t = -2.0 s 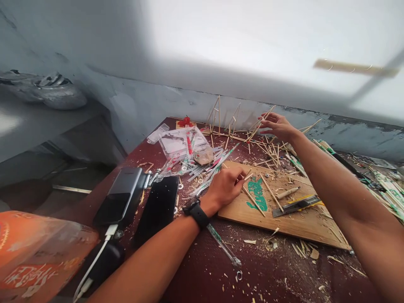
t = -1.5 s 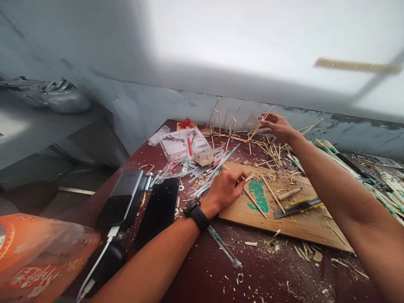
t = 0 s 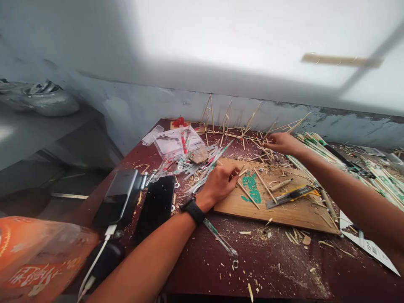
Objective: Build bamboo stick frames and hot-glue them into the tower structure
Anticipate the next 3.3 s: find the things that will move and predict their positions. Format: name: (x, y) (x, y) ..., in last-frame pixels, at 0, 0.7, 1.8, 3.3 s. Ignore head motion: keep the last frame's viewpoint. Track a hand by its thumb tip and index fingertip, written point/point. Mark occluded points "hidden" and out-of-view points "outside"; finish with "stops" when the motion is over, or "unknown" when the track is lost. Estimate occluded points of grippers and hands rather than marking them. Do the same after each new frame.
bamboo stick A-frame: (260, 146) (277, 144) (276, 122) (277, 120)
right hand: (261, 144)/(270, 145) (282, 144)/(282, 150) (284, 108)/(282, 108) (270, 156)/(268, 154)

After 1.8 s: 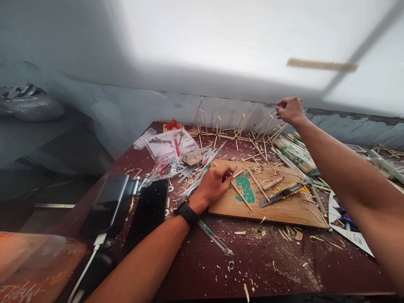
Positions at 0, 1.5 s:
right hand: (273, 110)/(272, 110) (262, 156)/(261, 154)

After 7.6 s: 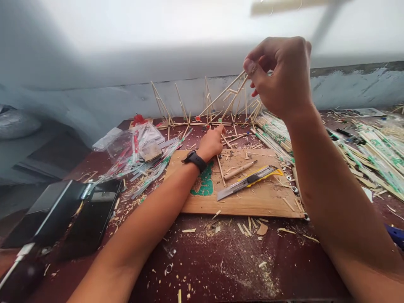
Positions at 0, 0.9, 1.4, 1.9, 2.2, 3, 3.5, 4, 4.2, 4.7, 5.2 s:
bamboo A-frame with red and green tips: (229, 93) (239, 74) (238, 75) (240, 73) (241, 71) (238, 75) (235, 79) (237, 83) (236, 83) (233, 87) (234, 86)
small bamboo stick frame: (234, 138) (237, 136) (247, 150) (246, 154) stops
left hand: (217, 146)/(226, 136) (224, 134)/(226, 126) (237, 145)/(235, 136) (221, 146)/(224, 142) (227, 150)/(229, 145) (220, 138)/(227, 133) (224, 141)/(226, 136) (234, 146)/(228, 149) stops
right hand: (241, 66)/(244, 76) (266, 33)/(265, 53) (264, 33)/(265, 56) (261, 36)/(267, 50) (270, 31)/(270, 47) (262, 33)/(263, 54) (255, 43)/(258, 61) (252, 46)/(252, 66) (248, 47)/(245, 65) (249, 55)/(249, 71) (248, 57)/(251, 71)

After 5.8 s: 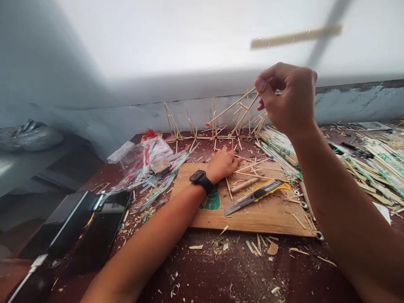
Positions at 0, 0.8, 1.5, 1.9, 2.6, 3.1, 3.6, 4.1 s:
bamboo A-frame with red and green tips: (240, 107) (239, 114) (233, 128) (232, 131) (231, 133) (230, 127) (230, 122) (251, 73)
right hand: (254, 81)/(252, 93) (245, 93)/(250, 101) (241, 112)/(237, 117) (239, 116)/(236, 120) (236, 121)/(232, 118) (237, 117)/(235, 117) (237, 109)/(237, 102) (271, 65)/(293, 71)

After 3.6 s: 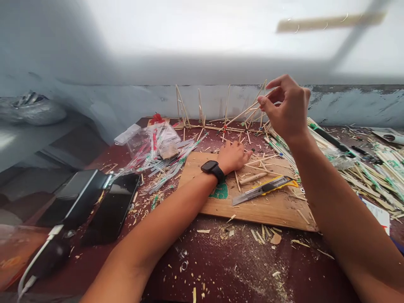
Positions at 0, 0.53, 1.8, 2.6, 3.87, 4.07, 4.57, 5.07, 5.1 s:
bamboo A-frame with red and green tips: (247, 113) (286, 58) (277, 86) (257, 101) (268, 97) (268, 95) (241, 120) stops
left hand: (250, 152)/(241, 149) (253, 148)/(243, 150) outside (224, 197)/(217, 196) (220, 196)/(217, 195) stops
right hand: (257, 99)/(258, 92) (314, 51)/(336, 60) (291, 73)/(313, 53) (267, 82)/(274, 66) (283, 69)/(285, 66) (279, 67)/(285, 64) (241, 101)/(243, 101) (242, 108)/(241, 105) (242, 107)/(241, 105)

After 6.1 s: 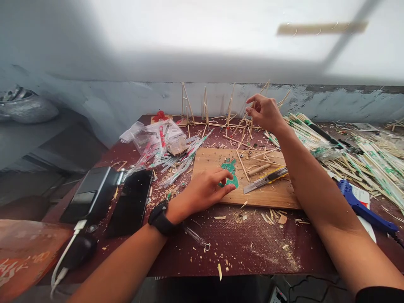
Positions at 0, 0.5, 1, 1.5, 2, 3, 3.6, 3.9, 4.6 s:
right hand: (247, 111)/(244, 107) (244, 113)/(241, 106) (244, 108)/(244, 98) (239, 127)/(244, 122) (241, 130)/(248, 132) (235, 127)/(246, 130) (233, 122)/(245, 124) stops

